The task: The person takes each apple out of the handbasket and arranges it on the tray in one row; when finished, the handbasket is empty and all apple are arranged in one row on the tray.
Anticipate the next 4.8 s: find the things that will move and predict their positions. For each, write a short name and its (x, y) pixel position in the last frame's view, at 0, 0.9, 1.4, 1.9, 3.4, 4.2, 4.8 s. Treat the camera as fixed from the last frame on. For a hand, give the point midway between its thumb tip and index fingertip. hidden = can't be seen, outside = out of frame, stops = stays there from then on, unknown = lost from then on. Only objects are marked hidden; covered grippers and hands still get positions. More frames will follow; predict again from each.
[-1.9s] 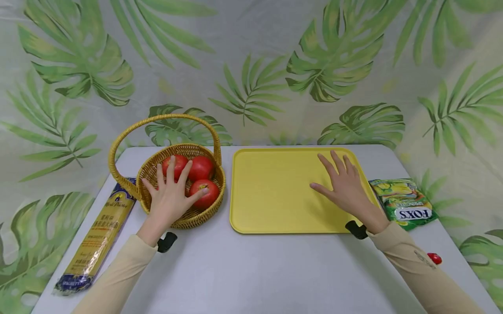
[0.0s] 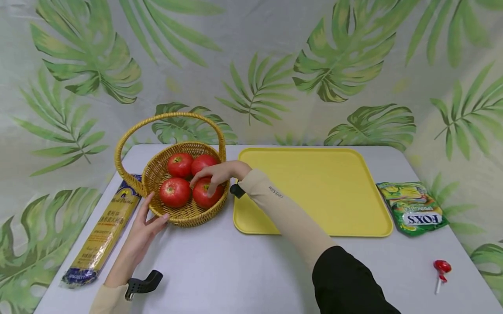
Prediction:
red apple: (207, 194) (200, 192) (205, 179) (243, 169) (256, 184) stops
right hand: (204, 190) (198, 192) (205, 176) (242, 165) (254, 171) (191, 177) (179, 181)

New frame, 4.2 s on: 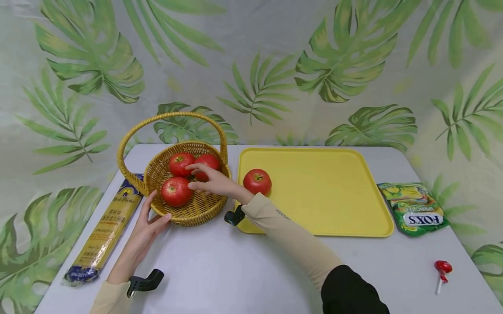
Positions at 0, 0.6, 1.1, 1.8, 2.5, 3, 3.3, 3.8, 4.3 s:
red apple: (178, 192) (177, 192) (175, 192) (203, 171) (250, 164) (277, 167) (284, 174) (290, 182) (292, 186)
right hand: (193, 176) (180, 180) (178, 180) (209, 162) (257, 160) (281, 161) (286, 170) (292, 180) (294, 182)

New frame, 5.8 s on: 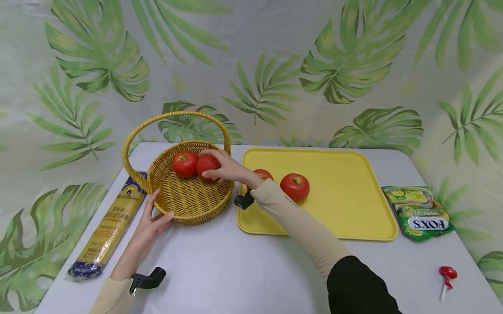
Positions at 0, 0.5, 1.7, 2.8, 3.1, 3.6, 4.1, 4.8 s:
red apple: (208, 167) (207, 168) (209, 175) (286, 163) (306, 162) (327, 173) (329, 189) (331, 190)
right hand: (206, 163) (202, 163) (209, 169) (290, 154) (310, 153) (331, 163) (336, 178) (340, 178)

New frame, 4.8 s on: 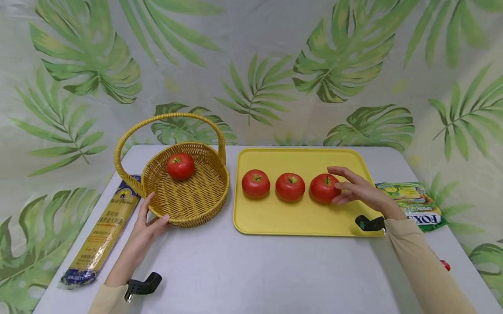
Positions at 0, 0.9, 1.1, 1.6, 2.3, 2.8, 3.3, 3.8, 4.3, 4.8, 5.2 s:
red apple: (180, 167) (180, 167) (180, 167) (180, 167) (179, 166) (181, 169) (183, 173) (184, 174) (186, 171) (224, 170) (272, 165)
right hand: (334, 176) (245, 173) (221, 169) (190, 157) (185, 158) (185, 162) (186, 165) (186, 165) (190, 161) (229, 161) (276, 156)

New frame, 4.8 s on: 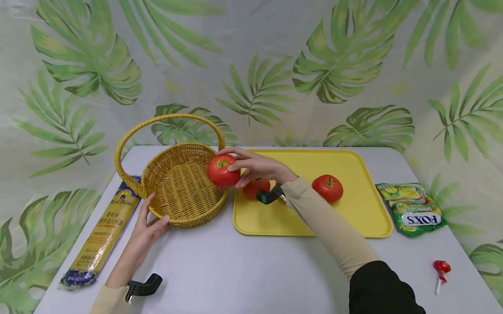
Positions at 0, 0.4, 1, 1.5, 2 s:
red apple: (224, 171) (271, 166) (334, 166) (360, 178) (360, 189)
right hand: (228, 162) (276, 156) (340, 156) (367, 169) (366, 180)

